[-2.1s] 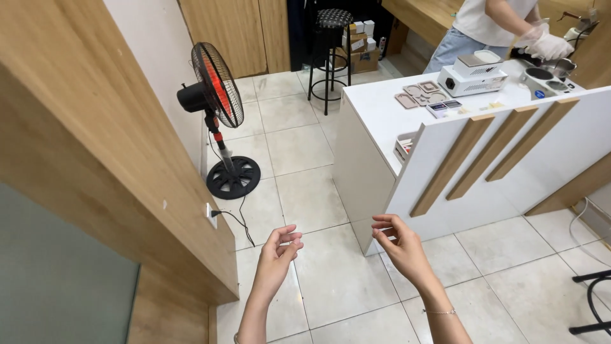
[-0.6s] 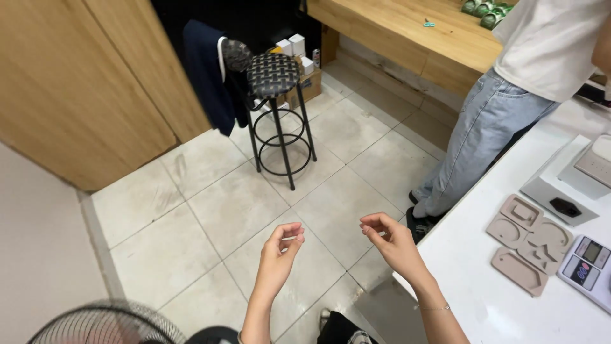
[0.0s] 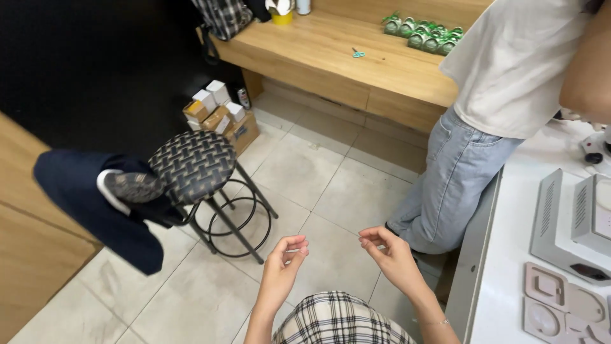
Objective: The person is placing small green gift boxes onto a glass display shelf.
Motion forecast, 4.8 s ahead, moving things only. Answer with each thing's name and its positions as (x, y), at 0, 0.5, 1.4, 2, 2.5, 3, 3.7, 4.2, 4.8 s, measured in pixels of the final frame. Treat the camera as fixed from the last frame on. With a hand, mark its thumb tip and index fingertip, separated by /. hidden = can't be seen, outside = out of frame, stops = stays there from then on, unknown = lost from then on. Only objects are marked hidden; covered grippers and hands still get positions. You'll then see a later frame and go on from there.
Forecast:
green and white gift box with ribbon: (417, 40) (417, 40) (417, 40) (417, 40) (417, 40) (417, 40) (386, 38) (350, 50) (304, 92)
left hand: (305, 249)/(304, 238) (319, 136)/(321, 132) (380, 61)/(384, 62) (401, 43)/(402, 44) (393, 38)/(395, 38) (382, 46)/(382, 47) (391, 31)/(371, 24) (352, 40)/(339, 46) (309, 85)/(292, 95)
right hand: (363, 242)/(361, 236) (364, 147)/(364, 145) (407, 61)/(408, 62) (425, 40)/(425, 42) (432, 36)/(433, 36) (424, 35)/(425, 34) (395, 11)/(393, 12) (362, 29)/(353, 23) (317, 68)/(296, 69)

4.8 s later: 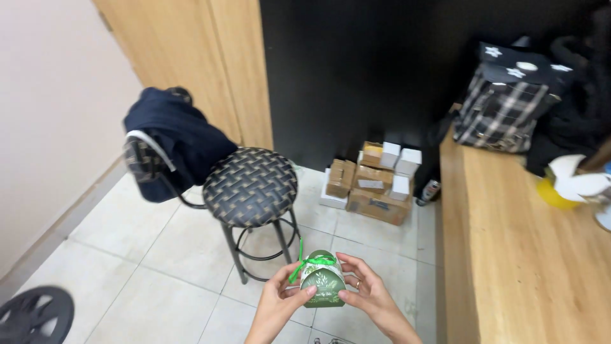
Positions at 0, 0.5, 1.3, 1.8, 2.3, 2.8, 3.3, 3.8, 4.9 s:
green and white gift box with ribbon: (322, 281) (183, 299) outside outside outside hidden hidden hidden hidden
left hand: (313, 289)/(304, 264) (171, 320)/(157, 301) outside outside outside unknown
right hand: (339, 297)/(337, 257) (194, 296)/(184, 271) outside outside outside unknown

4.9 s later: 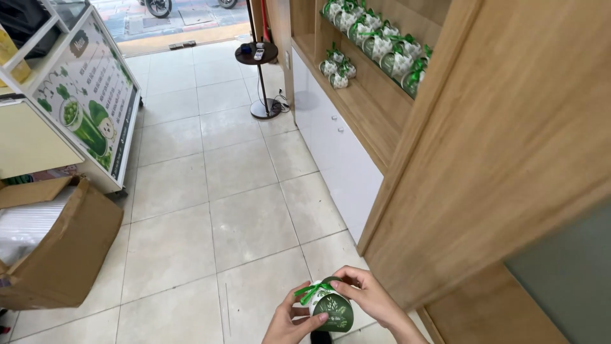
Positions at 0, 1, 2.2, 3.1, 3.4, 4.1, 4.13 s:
green and white gift box with ribbon: (330, 306) (316, 105) (356, 72) (359, 70) (360, 72) (353, 55) (353, 55)
left hand: (325, 315)/(310, 283) (279, 109)/(281, 108) (333, 78)/(350, 72) (341, 82)/(355, 79) (341, 83)/(355, 80) (333, 67)/(347, 61) (333, 66)/(346, 62)
right hand: (334, 284)/(332, 288) (328, 113)/(329, 115) (363, 84)/(365, 85) (366, 81)/(368, 79) (367, 85)/(368, 81) (348, 85)/(356, 81) (346, 86)/(354, 83)

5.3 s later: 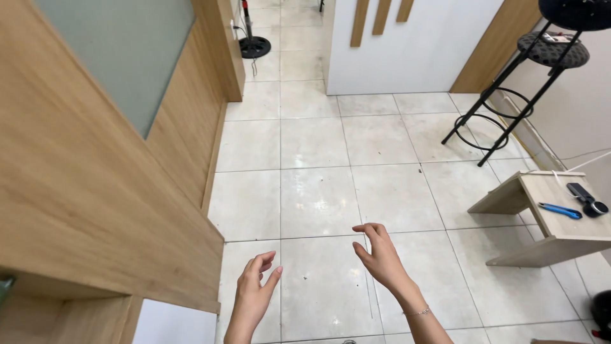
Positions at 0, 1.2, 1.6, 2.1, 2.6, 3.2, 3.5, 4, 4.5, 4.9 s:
left hand: (280, 267)/(274, 254) (280, 50)/(275, 46) (282, 12)/(278, 11) outside outside outside outside outside outside outside
right hand: (356, 246)/(355, 232) (323, 48)/(325, 47) (318, 6)/(320, 5) outside outside outside outside outside outside outside

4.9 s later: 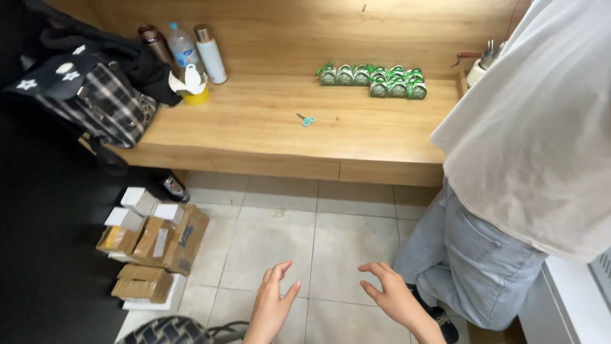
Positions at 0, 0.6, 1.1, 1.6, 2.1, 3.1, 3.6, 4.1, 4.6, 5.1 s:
green and white gift box with ribbon: (379, 89) (379, 89) (379, 89) (379, 89) (379, 89) (329, 76) (271, 144) (258, 299) outside outside
left hand: (300, 280)/(291, 259) (343, 165)/(340, 156) (364, 134)/(362, 126) (355, 96)/(353, 90) (330, 117)/(326, 112) (329, 134)/(318, 134) (305, 196)/(294, 203) (302, 299)/(292, 315) outside outside
right hand: (362, 280)/(359, 265) (385, 166)/(387, 161) (408, 129)/(410, 127) (399, 89)/(401, 88) (389, 73)/(389, 70) (331, 69)/(330, 63) (274, 132)/(272, 127) (258, 286)/(252, 282) outside outside

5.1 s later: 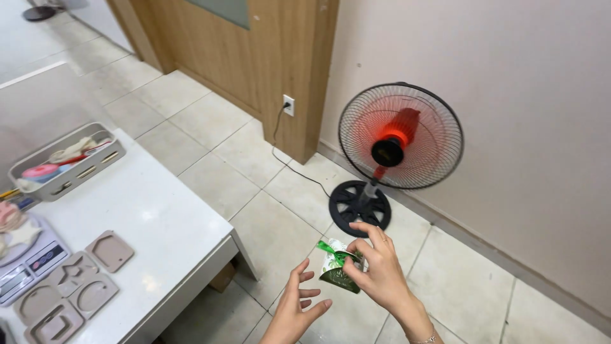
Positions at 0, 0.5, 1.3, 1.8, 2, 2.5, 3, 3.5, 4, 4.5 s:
green and white gift box with ribbon: (341, 267) (260, 165) (219, 58) (163, 39) (130, 20) (94, 1) outside outside outside outside
left hand: (330, 300)/(306, 259) (259, 190)/(230, 161) (227, 84)/(208, 78) (168, 48)/(155, 47) (137, 31)/(122, 29) (100, 8)/(86, 11) outside outside outside outside
right hand: (348, 262)/(352, 254) (264, 161)/(265, 154) (217, 52)/(217, 49) (156, 22)/(154, 21) (127, 1)/outside outside outside outside outside outside

